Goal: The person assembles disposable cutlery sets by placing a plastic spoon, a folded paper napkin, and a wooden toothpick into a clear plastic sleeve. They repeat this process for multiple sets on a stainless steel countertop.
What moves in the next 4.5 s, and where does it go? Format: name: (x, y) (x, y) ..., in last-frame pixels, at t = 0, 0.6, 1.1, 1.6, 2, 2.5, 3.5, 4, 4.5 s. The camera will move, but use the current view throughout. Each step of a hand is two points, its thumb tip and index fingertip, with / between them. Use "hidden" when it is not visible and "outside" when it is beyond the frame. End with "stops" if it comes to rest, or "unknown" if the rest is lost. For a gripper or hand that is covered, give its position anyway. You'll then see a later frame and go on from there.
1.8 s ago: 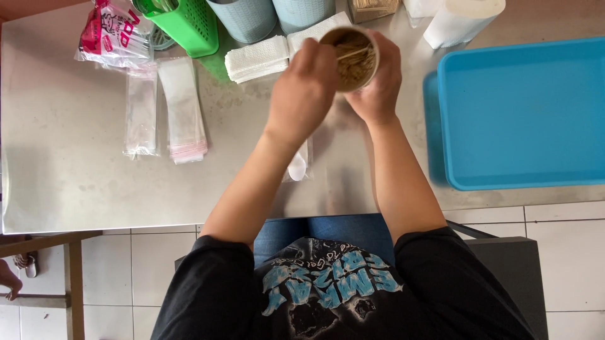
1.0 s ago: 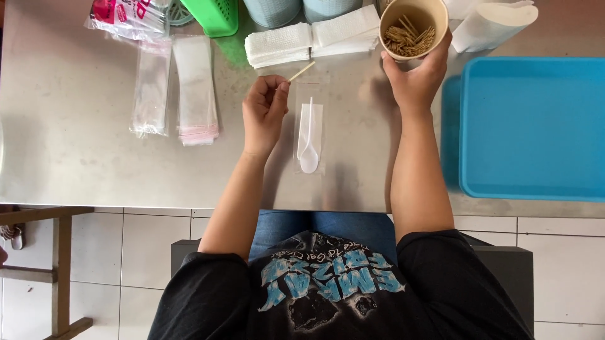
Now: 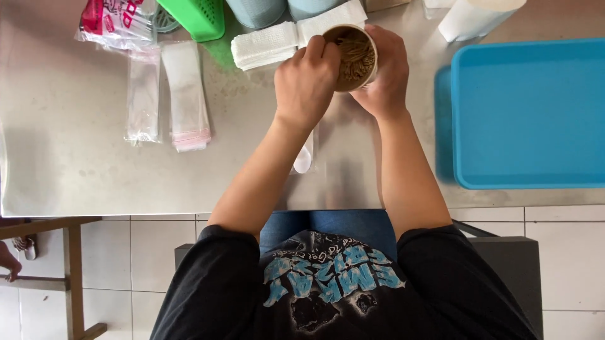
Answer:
brown paper cup of toothpicks: (351, 59) (348, 67) (353, 50) (398, 26) (396, 35) stops
wooden toothpick: hidden hidden (350, 38) (288, 78) (280, 100) (270, 100) (215, 116) (217, 124) (248, 128)
clear sleeve with spoon and napkin: (304, 151) (304, 151) (304, 151) (304, 151) (304, 151) (304, 151) (266, 129) (263, 129) (264, 123)
left hand: (312, 67)/(323, 68) (321, 66)/(337, 70) (318, 67)/(329, 53) (277, 98)/(286, 86) (268, 115)/(267, 102) (261, 111)/(258, 100) (201, 124)/(202, 125) (197, 127)/(203, 127) (223, 118)/(230, 122)
right hand: (345, 60)/(369, 32) (346, 61)/(362, 36) (343, 62)/(372, 31) (370, 47)/(418, 19) (323, 82)/(324, 65) (308, 128)/(333, 118) (312, 123)/(313, 114) (310, 123)/(315, 121) (316, 116)/(320, 113)

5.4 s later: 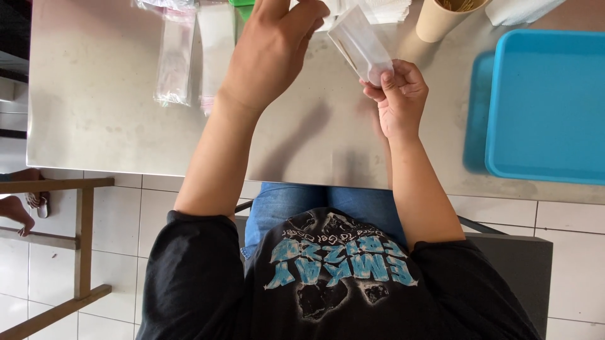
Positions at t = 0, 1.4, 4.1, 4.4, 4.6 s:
left hand: (309, 17)/(315, 13) (353, 55)/(346, 55) outside outside outside

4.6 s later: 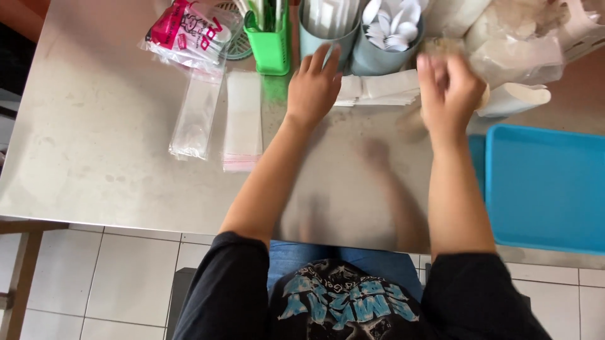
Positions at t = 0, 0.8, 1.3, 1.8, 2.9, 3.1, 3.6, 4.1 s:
clear plastic sleeve: hidden hidden hidden hidden (237, 143) (259, 141) (358, 157) (366, 174)
left hand: (337, 76)/(336, 50) (332, 155)/(330, 147) (254, 135)/(249, 128) (244, 145)/(224, 142) (221, 137)/(226, 144) (239, 140)/(247, 140) (339, 161)/(338, 164) (353, 180)/(346, 157)
right hand: (423, 58)/(431, 75) (421, 130)/(415, 137) (421, 125)/(419, 132) (420, 123)/(414, 133) (421, 122)/(416, 133) (422, 124)/(416, 135) (403, 142)/(404, 142) (365, 175)/(372, 157)

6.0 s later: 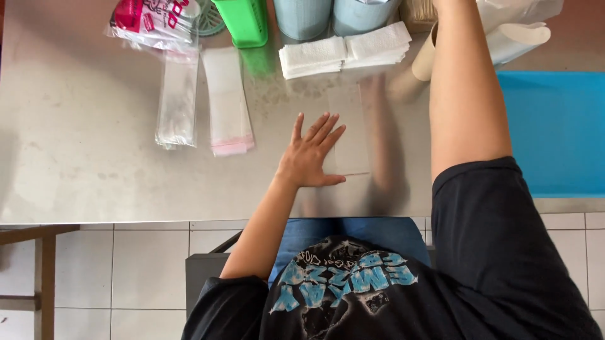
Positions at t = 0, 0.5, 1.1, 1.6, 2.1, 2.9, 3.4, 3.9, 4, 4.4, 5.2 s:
clear plastic sleeve: (348, 132) (348, 132) (348, 132) (348, 132) (348, 132) (342, 142) (345, 166) (348, 153) (348, 152) (344, 150) (350, 129)
white plastic spoon: hidden hidden (403, 104) (372, 189) (365, 183) (366, 155) (372, 133) (353, 120) (348, 123) (342, 137) (344, 128)
left hand: (346, 183)/(345, 127) (348, 183)/(346, 129) (343, 178)/(342, 125) (346, 178)/(340, 124) (346, 179)/(340, 124) (341, 148)/(332, 135) (354, 157)/(359, 141) (338, 129)/(349, 131) (336, 125)/(346, 134) (332, 121)/(346, 126) (334, 135)/(354, 127)

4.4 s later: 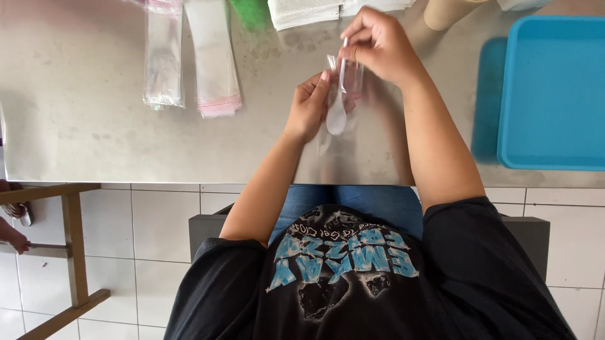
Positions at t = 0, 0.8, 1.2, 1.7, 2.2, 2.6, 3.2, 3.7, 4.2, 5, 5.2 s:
clear plastic sleeve: (340, 109) (346, 84) (344, 89) (343, 91) (339, 109) (336, 113) stops
white plastic spoon: (339, 94) (341, 83) (341, 96) (339, 101) (338, 118) (334, 126) stops
left hand: (327, 75)/(345, 82) (326, 91)/(353, 82) (328, 96)/(356, 82) (327, 98)/(355, 84) (341, 128)/(340, 102) (341, 133)/(341, 115) (325, 45)/(327, 29) (303, 10)/(298, 10) (301, 5)/(299, 12) (307, 11)/(301, 11) (305, 5)/(301, 11)
right hand: (340, 51)/(348, 39) (336, 49)/(347, 21) (338, 51)/(348, 38) (337, 54)/(345, 45) (333, 74)/(336, 70) (327, 83)/(334, 72) (375, 48)/(382, 53) (374, 54)/(379, 55) stops

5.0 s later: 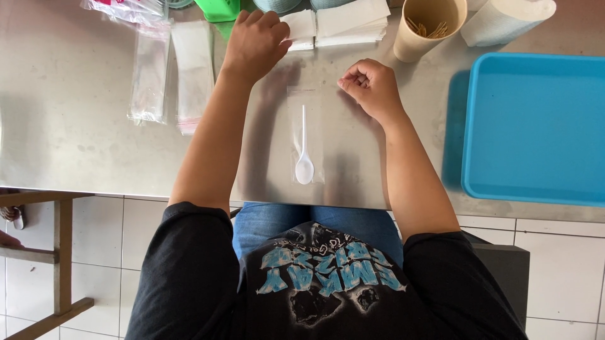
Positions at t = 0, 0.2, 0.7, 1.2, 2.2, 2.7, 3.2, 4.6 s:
clear plastic sleeve: (305, 136) (305, 136) (305, 136) (305, 136) (305, 136) (305, 136) (296, 103) (311, 107)
white plastic spoon: (304, 150) (304, 150) (304, 150) (304, 150) (304, 150) (304, 150) (288, 109) (297, 109)
folded white paper napkin: (297, 25) (297, 25) (297, 25) (302, 23) (323, 96) (343, 84) (371, 69) (340, 95)
left hand: (283, 40)/(277, 40) (281, 35)/(276, 40) (303, 36)/(287, 27) (293, 31)/(283, 36) (313, 105)/(312, 77) (318, 159)/(279, 144) (277, 124)/(275, 119) (275, 112)/(279, 93)
right hand: (340, 81)/(345, 84) (340, 82)/(345, 83) (340, 81)/(346, 85) (340, 81)/(345, 84) (332, 85)/(334, 78) (352, 78)/(351, 66) (381, 64)/(380, 56) (348, 86)/(355, 78)

